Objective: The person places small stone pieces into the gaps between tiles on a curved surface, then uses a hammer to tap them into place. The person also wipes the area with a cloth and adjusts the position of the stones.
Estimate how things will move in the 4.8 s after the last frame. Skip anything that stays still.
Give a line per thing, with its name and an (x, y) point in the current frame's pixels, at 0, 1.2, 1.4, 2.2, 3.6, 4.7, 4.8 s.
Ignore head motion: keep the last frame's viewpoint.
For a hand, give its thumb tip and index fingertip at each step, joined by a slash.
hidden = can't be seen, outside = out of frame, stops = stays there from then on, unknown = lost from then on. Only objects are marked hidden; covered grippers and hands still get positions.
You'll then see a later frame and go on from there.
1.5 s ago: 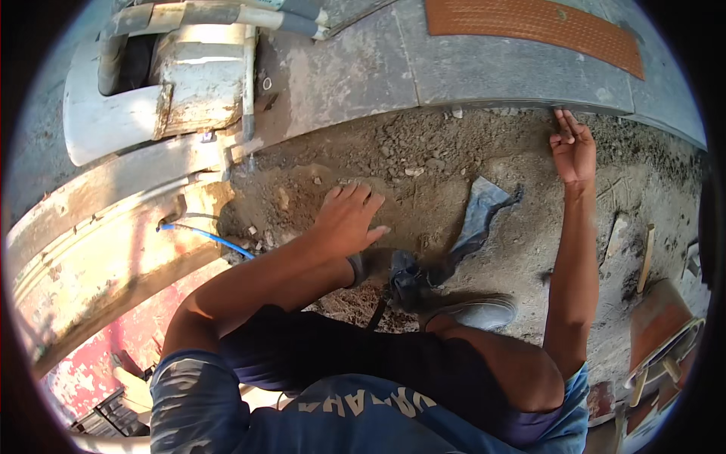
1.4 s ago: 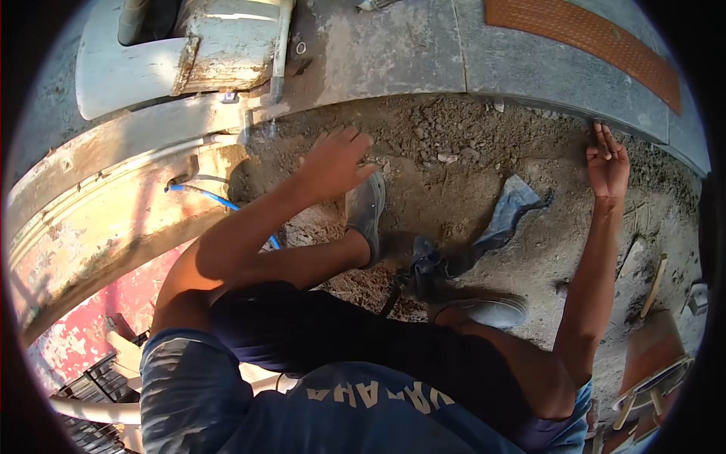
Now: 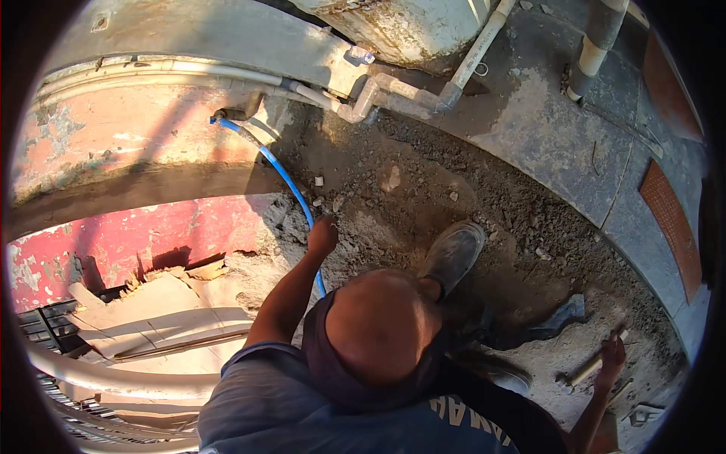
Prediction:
pale oblong stone chip: (543, 254) (543, 254) (537, 252) hidden (646, 302) (647, 295) (646, 293)
small grey stone piece: hidden (391, 219) (392, 218) (525, 231) hidden (627, 282) (627, 283)
left hand: (333, 226)/(333, 219) (387, 225)/(393, 214) (388, 224)/(394, 209) (529, 225)/(535, 217) (621, 265)/(621, 260) (629, 275)/(632, 267) (629, 276)/(632, 267)
right hand: (613, 342)/(612, 332) (560, 280)/(567, 270) (537, 259)/(544, 253) (599, 330)/(601, 324) (641, 305)/(643, 301) (641, 299)/(643, 297) (641, 297)/(643, 295)

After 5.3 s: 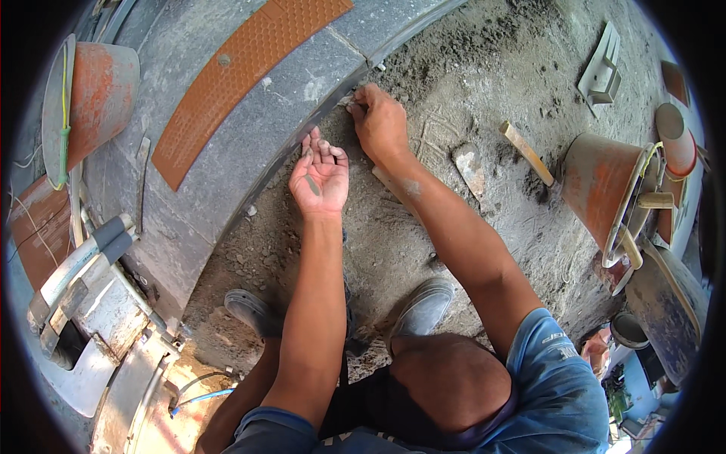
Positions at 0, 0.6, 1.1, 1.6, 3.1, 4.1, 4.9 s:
left hand: (309, 150)/(305, 131) (309, 151)/(307, 131) (308, 151)/(306, 131) (309, 153)/(307, 132) (265, 148)/(251, 135) (267, 151)/(256, 137) (210, 252)/(201, 231)
right hand: (354, 106)/(361, 99) (358, 100)/(360, 95) (360, 105)/(366, 99) (361, 101)/(364, 101) (346, 92)/(354, 74) (365, 91)/(374, 77) (412, 202)/(418, 170)

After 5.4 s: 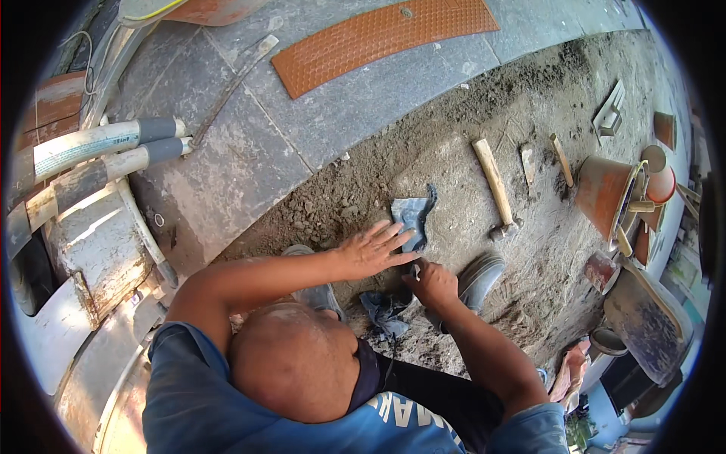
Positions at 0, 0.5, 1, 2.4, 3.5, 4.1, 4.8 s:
wooden-handled hammer: (497, 193) (497, 193) (497, 193) (497, 193) (479, 189) (490, 185) (481, 141)
blue denim rag: (411, 263) (403, 279) (433, 212) stops
left hand: (389, 258)/(408, 253) (396, 274)/(403, 267) (394, 131)/(414, 112) (380, 116)/(402, 101) (364, 173)/(369, 171) (401, 118)/(401, 119) (392, 91)/(408, 100)
right hand: (405, 279)/(419, 267) (411, 279)/(417, 263) (458, 117)/(443, 114) (442, 83)/(431, 89) (491, 225)/(508, 227) (501, 223)/(511, 221) (482, 173)/(480, 184)

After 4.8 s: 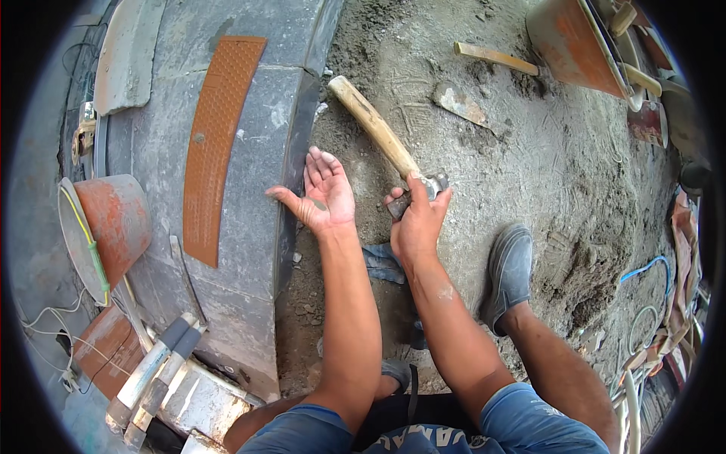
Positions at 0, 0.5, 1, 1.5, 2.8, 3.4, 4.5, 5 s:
wooden-handled hammer: (386, 138) (376, 143) (375, 144) (419, 145) (418, 188) stops
left hand: (265, 190)/(307, 157) (268, 178)/(302, 157) (268, 178)/(301, 157) (274, 174)/(311, 152) (305, 127)/(295, 98) (290, 132)/(286, 107) (287, 173)/(274, 144) (287, 283)/(263, 268)
right hand: (413, 173)/(428, 178) (401, 175)/(418, 178) (401, 178)/(417, 180) (453, 190)/(463, 192) (333, 93)/(326, 87) (322, 110)/(314, 105) (363, 116)/(364, 105) (421, 168)/(424, 148)

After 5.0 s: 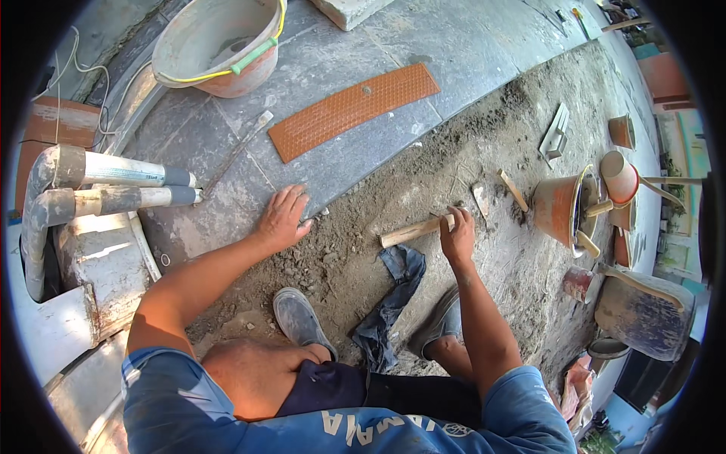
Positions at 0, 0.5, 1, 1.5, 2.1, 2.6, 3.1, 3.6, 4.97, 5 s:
wooden-handled hammer: (422, 228) (422, 228) (423, 230) (401, 222) (397, 216) (397, 212) (395, 212) (397, 213) (402, 212) (403, 212)
left hand: (309, 221)/(307, 195) (353, 185)/(354, 162) (353, 183)/(356, 163) (348, 182)/(352, 163) (347, 182)/(351, 163) (345, 183)/(350, 164) (344, 182)/(349, 164) (344, 183)/(350, 165) (309, 210)/(315, 192) (309, 210)/(315, 192)
right hand: (445, 214)/(453, 206) (441, 229)/(467, 225) (461, 221)/(468, 227) (428, 248)/(425, 254) (422, 243)/(418, 250) stops

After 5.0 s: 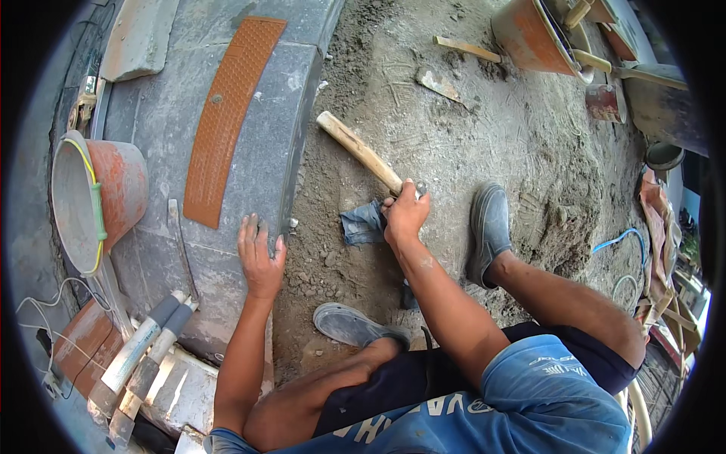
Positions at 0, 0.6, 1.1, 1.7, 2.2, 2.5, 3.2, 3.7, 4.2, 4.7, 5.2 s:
wooden-handled hammer: (369, 158) (358, 166) (368, 160) (368, 162) (356, 170) (358, 168) (367, 164) (366, 165) (354, 173) stops
right hand: (405, 180)/(405, 188) (401, 184)/(402, 191) (406, 183)/(406, 190) (404, 186)/(404, 193) (397, 191)/(397, 197) (399, 189)/(398, 196) (402, 191)/(400, 197) (399, 192)/(397, 198) (393, 193)/(390, 199) (390, 192)/(392, 199) (395, 188)/(396, 195)

